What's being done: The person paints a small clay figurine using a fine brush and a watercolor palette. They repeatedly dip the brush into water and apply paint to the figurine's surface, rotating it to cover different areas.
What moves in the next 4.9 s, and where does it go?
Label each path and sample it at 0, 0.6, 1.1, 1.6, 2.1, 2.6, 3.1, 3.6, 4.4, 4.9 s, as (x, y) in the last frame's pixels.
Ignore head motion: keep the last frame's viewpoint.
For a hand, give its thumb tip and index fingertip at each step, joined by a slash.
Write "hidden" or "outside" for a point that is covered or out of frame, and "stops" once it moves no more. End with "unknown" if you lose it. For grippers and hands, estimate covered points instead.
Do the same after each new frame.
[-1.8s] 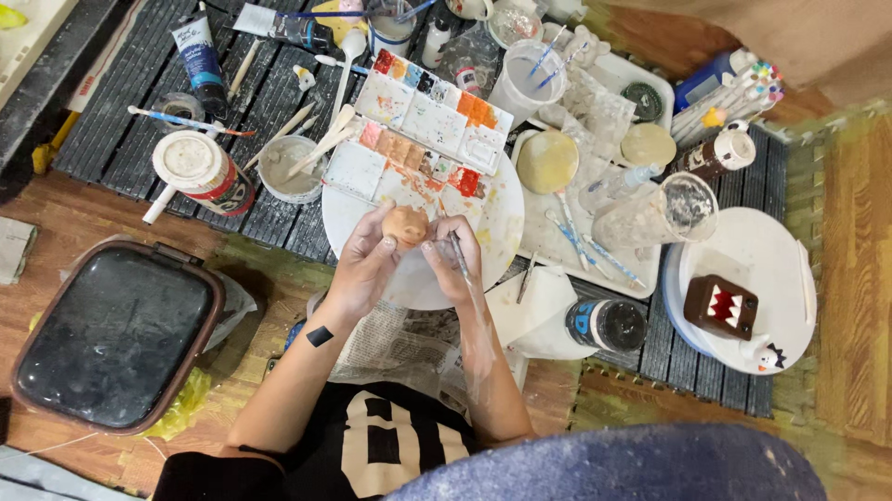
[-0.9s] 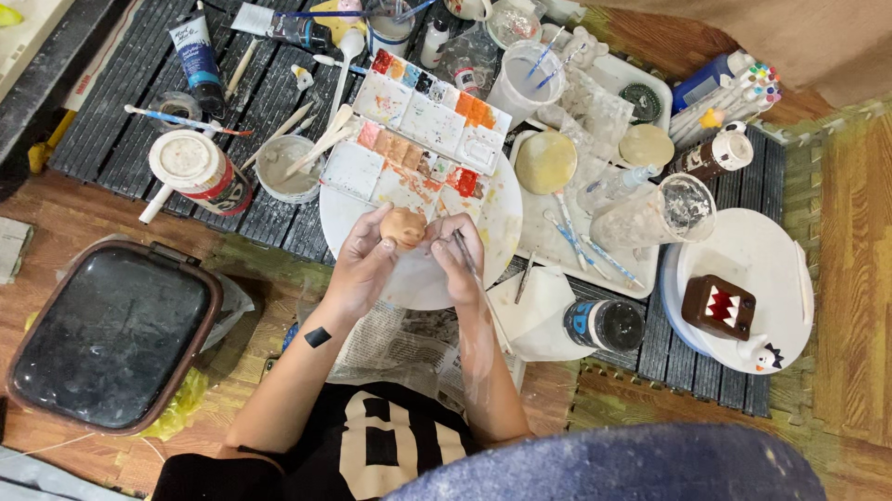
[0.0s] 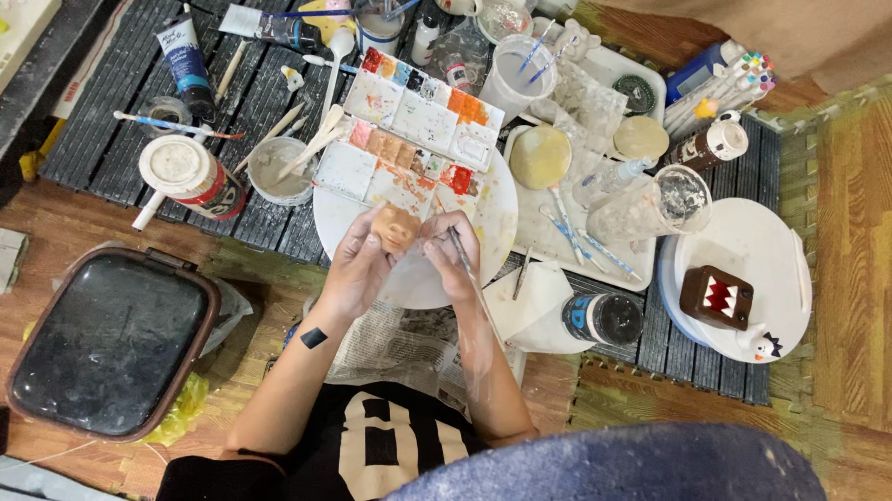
long thin paintbrush with grey handle: (471, 276) (461, 277) (490, 254) (502, 275) (515, 298) (513, 300) (513, 304) (505, 307) (525, 283) (514, 275)
left hand: (374, 236)/(385, 206) (377, 236)/(381, 205) (396, 254)/(385, 208) (404, 258)/(388, 210) (407, 259)/(390, 210) (409, 262)/(392, 210) (411, 262)/(394, 212) (412, 262)/(395, 213) (376, 238)/(381, 204) (361, 229)/(389, 206)
right hand: (425, 248)/(435, 235) (413, 246)/(433, 231) (487, 235)/(477, 207) (474, 260)/(477, 257) (464, 265)/(470, 261) (460, 267)/(466, 262) (458, 271)/(463, 267) (451, 275)/(456, 269) (480, 254)/(482, 248) (477, 252)/(477, 249)

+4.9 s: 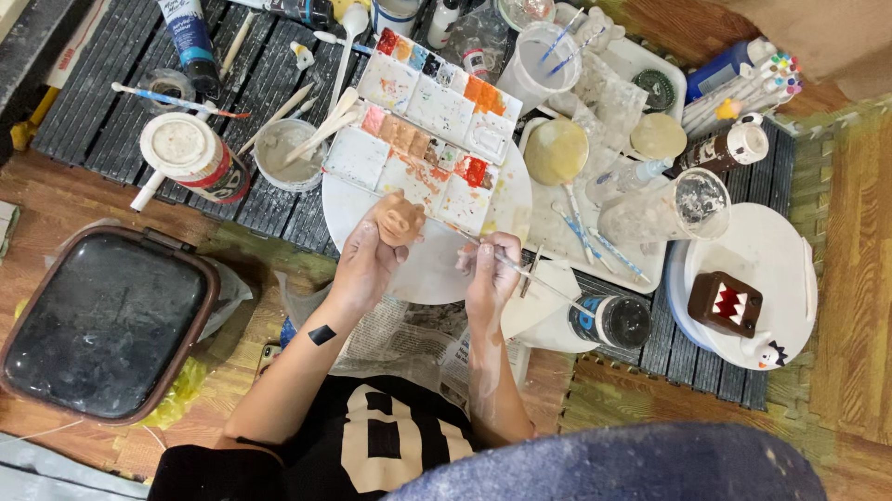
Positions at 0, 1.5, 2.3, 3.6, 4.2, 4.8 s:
long thin paintbrush with grey handle: (521, 271) (502, 291) (499, 292) (454, 302) (461, 305) (474, 311)
left hand: (369, 218)/(397, 195) (377, 219)/(401, 197) (380, 221)/(398, 195) (394, 233)/(393, 192) stops
right hand: (485, 246)/(485, 244) (449, 265)/(457, 260) (447, 266)/(457, 263) (431, 270)/(443, 261) (440, 273)/(463, 270) (455, 263)/(488, 271)

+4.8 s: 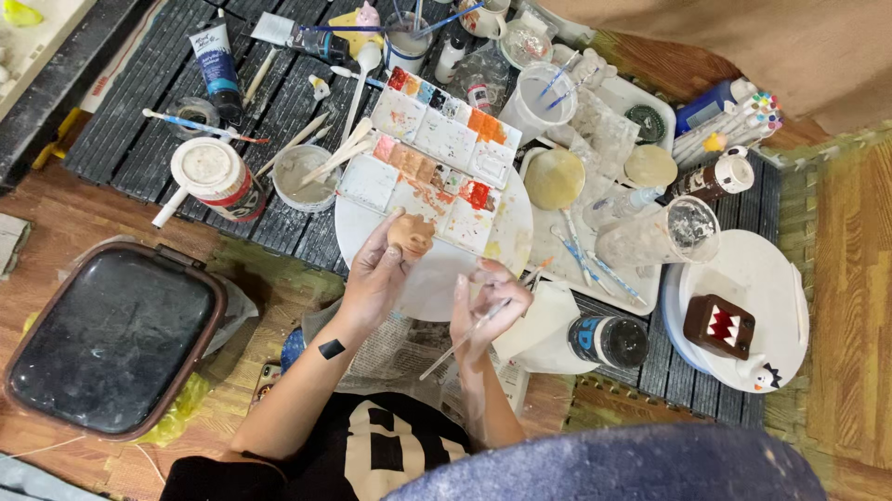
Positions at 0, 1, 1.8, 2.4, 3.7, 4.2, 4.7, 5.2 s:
small tan clay figurine: (410, 235) (401, 236) (404, 238) (406, 241) (453, 247) (499, 280) (505, 280) (494, 278)
long thin paintbrush with grey handle: (479, 324) (452, 320) (461, 289) (462, 286) (538, 332) (530, 332) (528, 337) (517, 335)
left hand: (399, 245)/(401, 211) (375, 236)/(401, 213) (382, 242)/(400, 217) (385, 244)/(400, 217) (460, 277)/(439, 225) (498, 311)/(496, 252) (497, 306)/(498, 254) (491, 309)/(488, 253)
right hand: (461, 278)/(494, 286) (432, 265)/(464, 258) (427, 259)/(456, 246) (422, 258)/(450, 244) (516, 290)/(516, 291) (496, 310)/(518, 298) (497, 305)/(527, 302) (482, 305)/(518, 298)

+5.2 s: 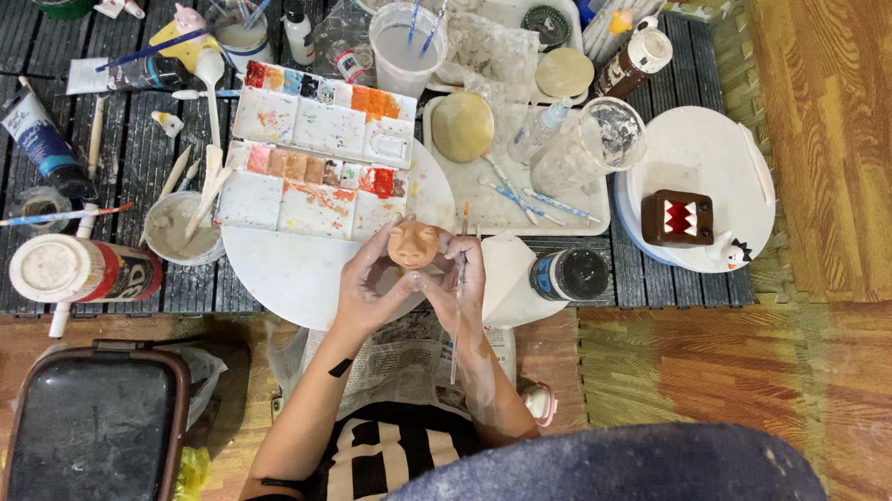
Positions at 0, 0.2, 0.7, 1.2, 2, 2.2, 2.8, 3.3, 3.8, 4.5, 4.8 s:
long thin paintbrush with grey handle: (459, 292) (458, 293) (461, 290) (473, 284) (474, 284) (474, 284) (473, 284) (471, 282) (523, 263) (518, 268) (521, 273)
right hand: (412, 275)/(448, 254) (409, 271)/(445, 250) (423, 264)/(444, 252) (426, 266)/(453, 248) (429, 265)/(454, 250) (432, 263)/(454, 251) (434, 259)/(455, 256) (430, 264)/(451, 251) (523, 248)/(503, 233) (485, 262)/(493, 255) (479, 266)/(489, 261)

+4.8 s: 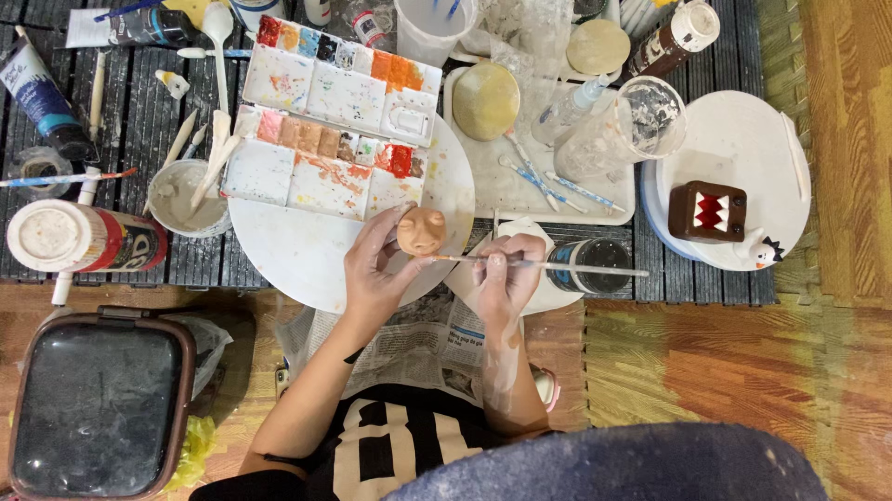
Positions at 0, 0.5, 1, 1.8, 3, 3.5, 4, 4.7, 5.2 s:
small tan clay figurine: (421, 232) (422, 234) (423, 232) (413, 223) (403, 214) (412, 227) stops
long thin paintbrush with grey handle: (541, 264) (555, 295) (537, 249) (433, 125) (520, 164) (497, 184) (541, 238) (531, 239) (531, 237)
left hand: (432, 258)/(407, 207) (436, 258)/(406, 213) (435, 259)/(410, 207) (427, 251)/(395, 202) (419, 246)/(387, 197) (428, 256)/(393, 204) stops
right hand: (496, 254)/(507, 249) (508, 263)/(524, 259) (511, 234)/(517, 230) (393, 124)/(396, 125) (496, 160)/(492, 161) (480, 176)/(476, 174) (512, 230)/(508, 228) (496, 233)/(491, 231) (496, 229)/(491, 227)

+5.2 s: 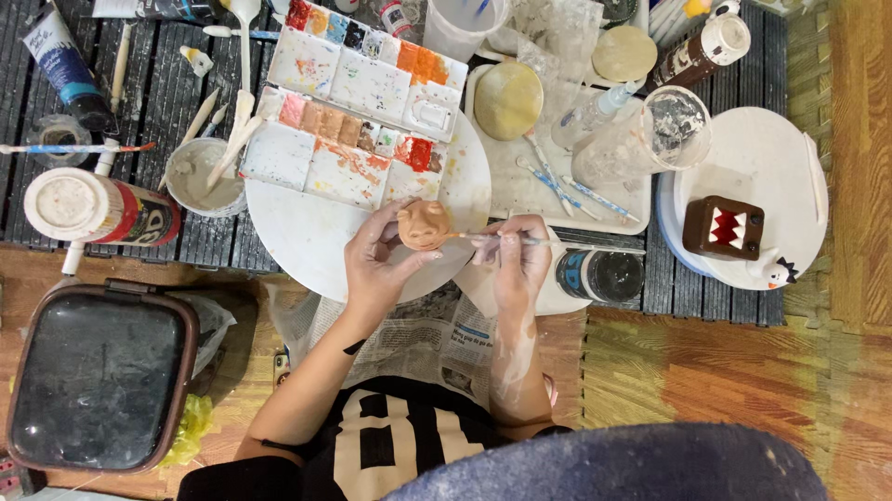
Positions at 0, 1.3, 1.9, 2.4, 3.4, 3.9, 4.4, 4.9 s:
long thin paintbrush with grey handle: (544, 242) (544, 231) (551, 246) (563, 240) (549, 236) (553, 232) (578, 241) (580, 265)
right hand: (509, 232)/(504, 229) (514, 226)/(507, 225) (515, 240)/(511, 235) (530, 230)/(524, 228) (513, 232)/(508, 229) (519, 226)/(514, 224) (554, 225)/(548, 224) (554, 253)/(549, 247)

